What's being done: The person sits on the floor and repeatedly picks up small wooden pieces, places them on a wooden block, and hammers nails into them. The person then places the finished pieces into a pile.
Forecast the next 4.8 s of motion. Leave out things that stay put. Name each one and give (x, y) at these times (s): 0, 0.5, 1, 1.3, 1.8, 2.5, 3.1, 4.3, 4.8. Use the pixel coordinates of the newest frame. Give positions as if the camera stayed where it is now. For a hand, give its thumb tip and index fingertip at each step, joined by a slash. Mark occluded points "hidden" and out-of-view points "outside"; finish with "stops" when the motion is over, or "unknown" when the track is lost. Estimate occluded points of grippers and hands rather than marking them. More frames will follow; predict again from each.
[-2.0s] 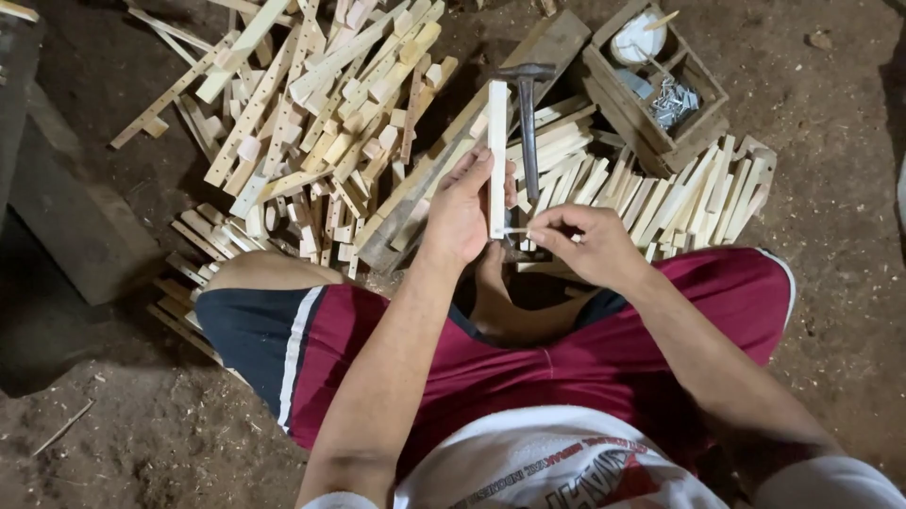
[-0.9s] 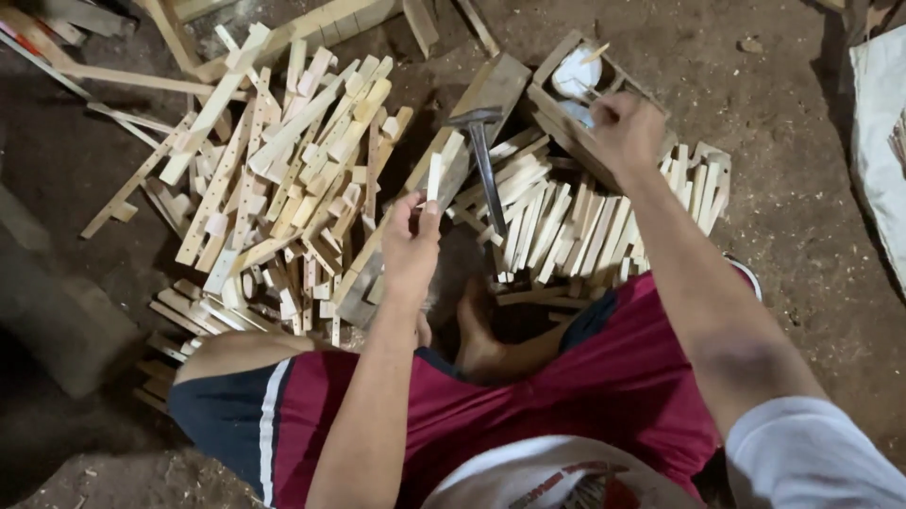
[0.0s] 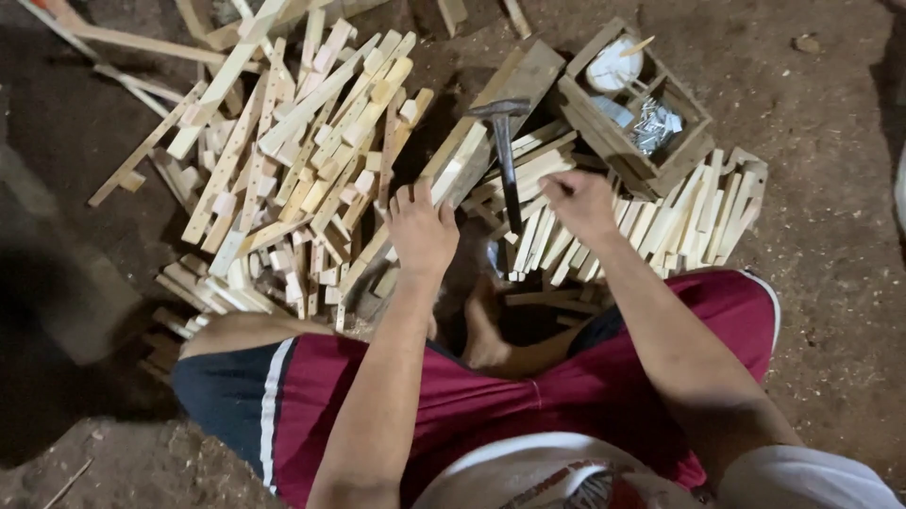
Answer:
left hand: (449, 204)/(428, 190) (462, 180)/(443, 168) (464, 178)/(447, 169) (464, 176)/(447, 166) (460, 174)/(448, 166) (466, 167)/(452, 160) (467, 168)/(451, 157) (465, 167)/(463, 162) (450, 159)/(452, 150)
right hand: (538, 185)/(540, 183) (643, 126)/(654, 120) (656, 117)/(659, 106) (641, 131)/(642, 123) (649, 112)/(653, 111) (643, 127)/(641, 123) (666, 116)/(662, 113) (467, 169)/(467, 139) (495, 190)/(506, 180)

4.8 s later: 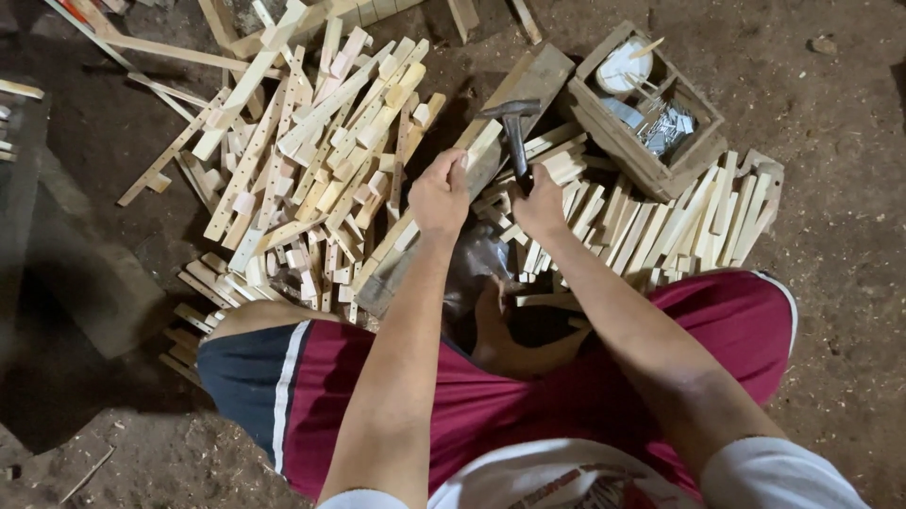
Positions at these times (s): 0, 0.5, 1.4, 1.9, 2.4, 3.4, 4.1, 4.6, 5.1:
metal claw hammer: (518, 156) (538, 157) (497, 182) (503, 178) (507, 180) (503, 173) (526, 141) stops
left hand: (460, 160)/(463, 152) (461, 168)/(467, 157) (461, 169)/(461, 170) (475, 170)/(460, 163) (474, 173)/(465, 171) (473, 177)/(464, 178) (462, 182)/(446, 175) (455, 178)/(443, 173) (459, 186)/(444, 172)
right hand: (505, 191)/(516, 182) (538, 184)/(534, 198) (508, 204)/(510, 223) (515, 201)/(509, 211) (511, 204)/(504, 212) (504, 193)/(516, 211) (515, 161)/(524, 163) (652, 133)/(653, 130) (655, 130)/(680, 133)

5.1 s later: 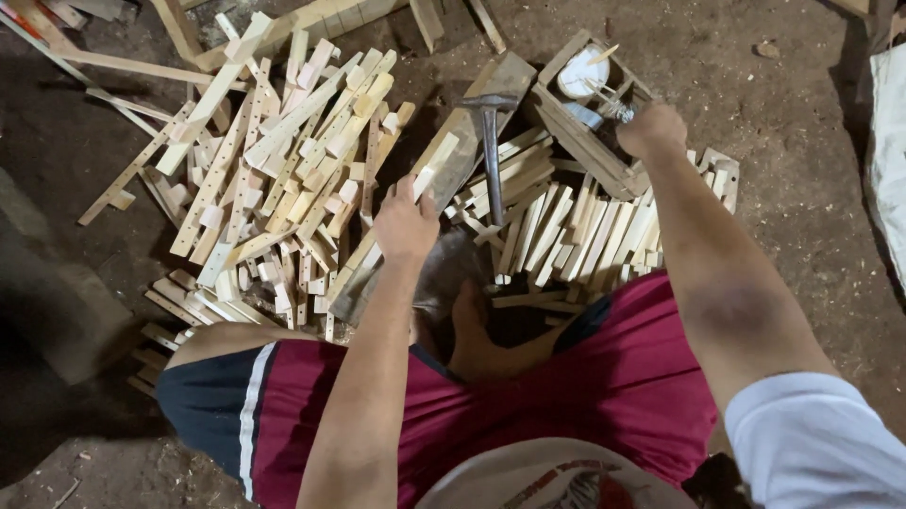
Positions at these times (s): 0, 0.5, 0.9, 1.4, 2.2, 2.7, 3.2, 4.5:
metal claw hammer: (491, 150) (491, 150) (491, 150) (491, 150) (492, 154) (506, 158) (461, 202) (457, 200)
small steel nail: hidden hidden (666, 130) (574, 149) (419, 181) (425, 179) hidden hidden
left hand: (429, 197)/(414, 183) (430, 196)/(417, 184) (429, 194)/(420, 190) (419, 189)/(412, 170) (416, 183)/(419, 180) (422, 185)/(422, 179) (425, 197)/(422, 182) (438, 192)/(415, 183)
right hand: (617, 136)/(641, 139) (625, 148)/(644, 145) (645, 134)/(651, 128) (602, 134)/(601, 128) (472, 185)/(499, 163) (495, 177)/(496, 192) (472, 222)/(470, 224) (466, 219)/(464, 222)

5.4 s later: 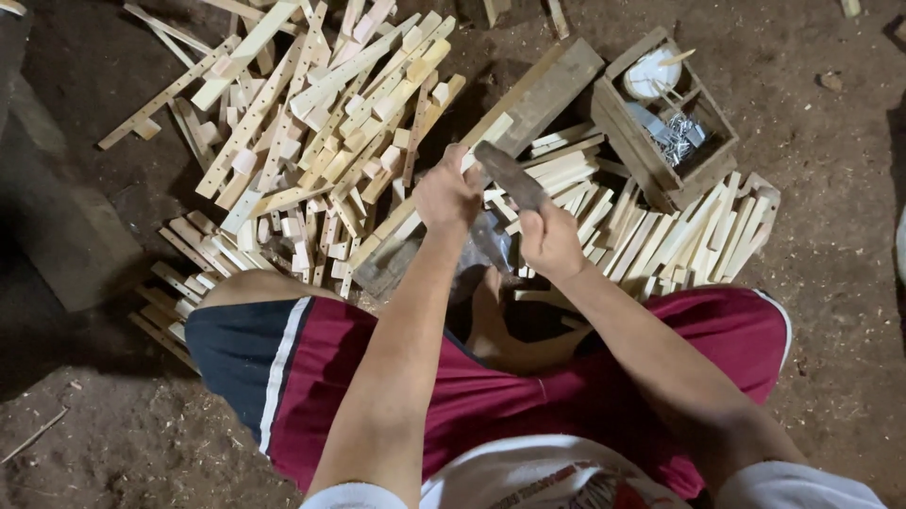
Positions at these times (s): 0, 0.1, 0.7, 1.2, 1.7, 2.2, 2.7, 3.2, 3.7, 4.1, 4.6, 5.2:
pale wooden strip with small blocks: (454, 170) (457, 171) (458, 174) (420, 167) (423, 208) (453, 189) stops
metal claw hammer: (521, 189) (508, 172) (544, 132) stops
left hand: (480, 171)/(468, 161) (472, 174)/(465, 167) (467, 184)/(455, 178) (420, 152)/(409, 165) (478, 184)/(465, 166) (480, 183)/(467, 171) (479, 177)/(467, 164) stops
right hand: (523, 211)/(521, 213) (512, 191)/(515, 206) (529, 152)/(537, 150) (519, 189)/(520, 178) (622, 139)/(621, 136) (680, 153)/(677, 150) (673, 164)/(672, 159) (690, 143)/(689, 145) (712, 140)/(719, 142) (713, 135)/(737, 156) (718, 134)/(728, 150) (702, 136)/(697, 137)

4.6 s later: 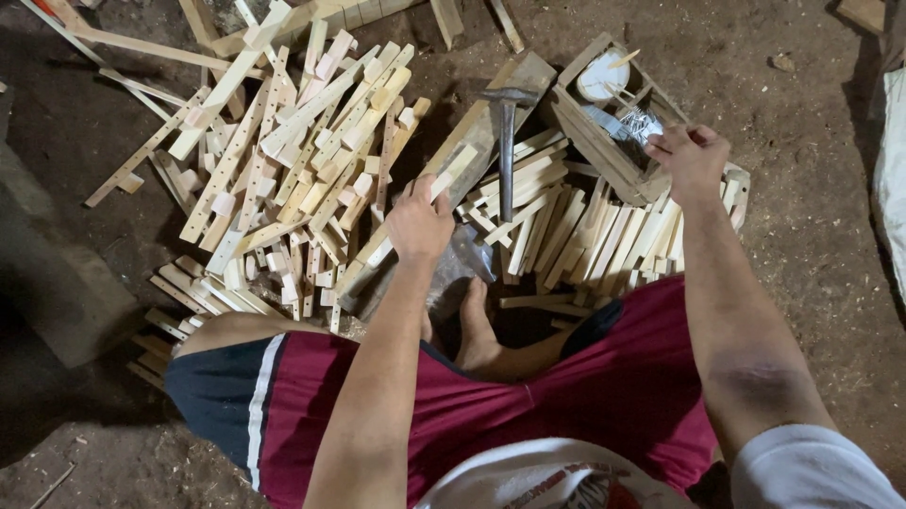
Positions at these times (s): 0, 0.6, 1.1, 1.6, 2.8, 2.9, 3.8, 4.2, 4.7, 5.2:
metal claw hammer: (507, 146) (507, 146) (507, 146) (505, 143) (478, 198) (485, 201) (480, 198) (498, 201) (498, 202) (479, 190)
small steel nail: hidden hidden (453, 182) (433, 180) hidden hidden hidden hidden hidden hidden
right hand: (672, 126)/(683, 141) (652, 132)/(647, 133) (457, 189)/(462, 170) (495, 161)/(521, 143) (489, 221)/(492, 234) (496, 223)/(491, 235) (486, 219)/(484, 229) (508, 231)/(481, 236) (501, 229)/(487, 231) (481, 212)/(491, 229)

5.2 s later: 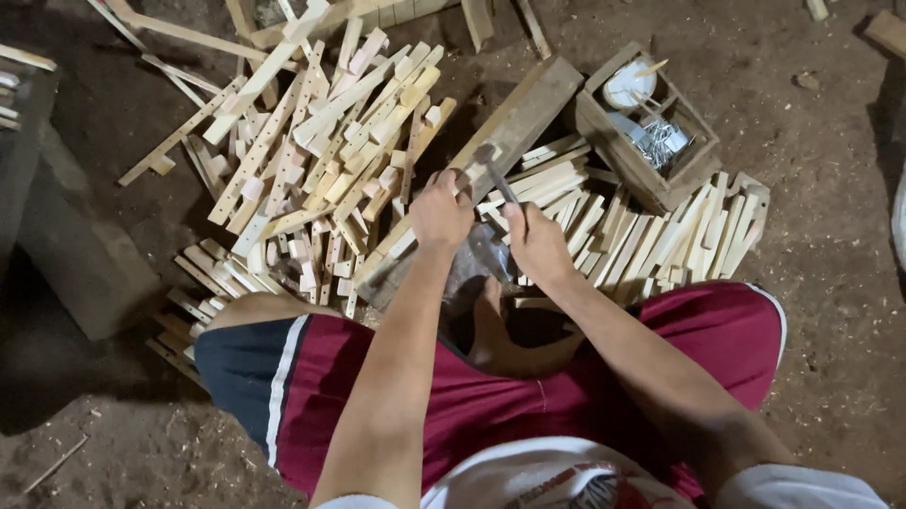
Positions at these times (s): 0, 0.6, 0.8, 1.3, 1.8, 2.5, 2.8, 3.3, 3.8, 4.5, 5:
metal claw hammer: (504, 189) (527, 151) (529, 155) (529, 155) (529, 155) (529, 155) (529, 155) (529, 155) (529, 155) (529, 155) (554, 159)
right hand: (506, 210)/(513, 229) (534, 166)/(535, 171) (616, 146)/(618, 160) (669, 153)/(669, 148) (695, 143)/(692, 144) (664, 165)/(666, 165) (663, 154)/(664, 148) (497, 203)/(495, 198) (474, 191)/(478, 197) (515, 187)/(542, 169) (540, 180)/(540, 202)

